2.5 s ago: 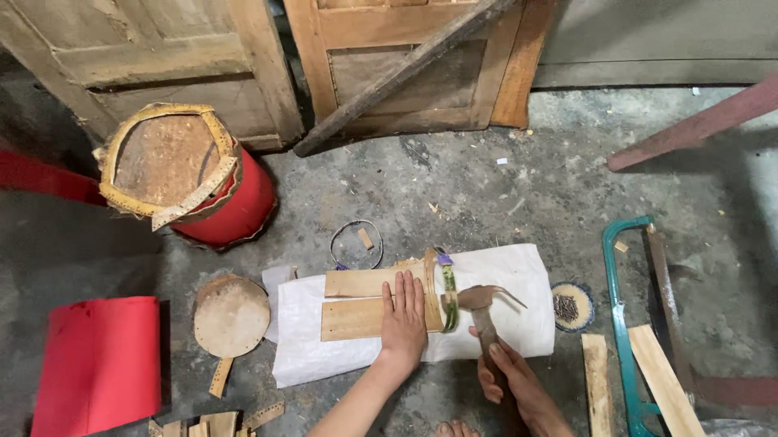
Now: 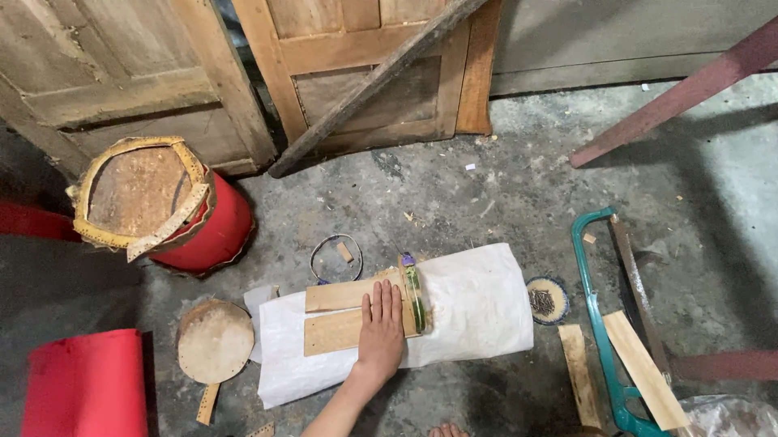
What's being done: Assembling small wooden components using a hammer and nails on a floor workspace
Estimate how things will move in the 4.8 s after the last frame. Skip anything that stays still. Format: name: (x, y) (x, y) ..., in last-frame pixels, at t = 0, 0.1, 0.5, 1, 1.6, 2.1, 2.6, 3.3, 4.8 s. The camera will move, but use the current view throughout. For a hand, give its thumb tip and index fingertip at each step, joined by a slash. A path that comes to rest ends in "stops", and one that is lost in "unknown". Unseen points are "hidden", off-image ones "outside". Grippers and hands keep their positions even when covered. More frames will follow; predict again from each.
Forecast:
wooden slat assembly with green-rimmed round end: (368, 308) (368, 309) (368, 311) (371, 316) (371, 316) (374, 316) (375, 318) (375, 320) (381, 325)
left hand: (395, 324)/(396, 289) (394, 324)/(397, 288) (394, 327)/(396, 289) (399, 334)/(400, 296) (388, 356)/(396, 294) (387, 303)/(396, 277) (390, 299)/(395, 281) (391, 302)/(393, 282) (390, 326)/(382, 295)

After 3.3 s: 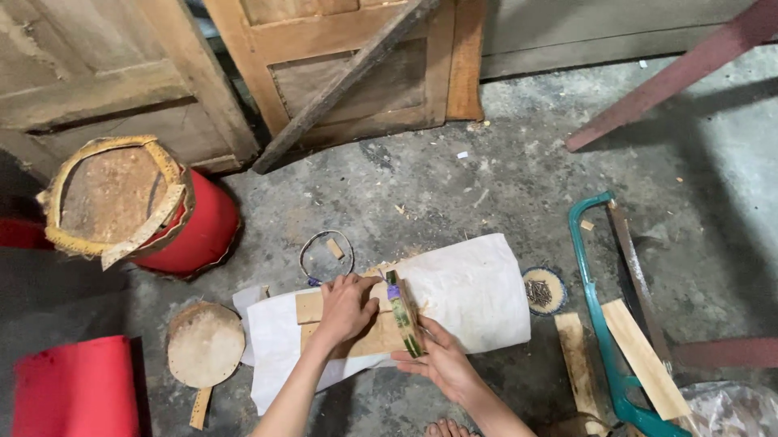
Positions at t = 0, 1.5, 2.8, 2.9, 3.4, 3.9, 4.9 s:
wooden slat assembly with green-rimmed round end: (360, 319) (365, 325) (363, 323) (368, 321) (382, 313) stops
left hand: (376, 299)/(379, 279) (374, 325)/(364, 294) (305, 340)/(291, 319) (311, 337)/(300, 314) (318, 325)/(312, 300) (316, 335)/(313, 311) (317, 335)/(317, 316)
right hand: (412, 332)/(408, 315) (417, 329)/(421, 295) (424, 331)/(419, 301) (424, 333)/(419, 301) (438, 342)/(429, 309) (434, 335)/(430, 303) (435, 336)/(433, 300)

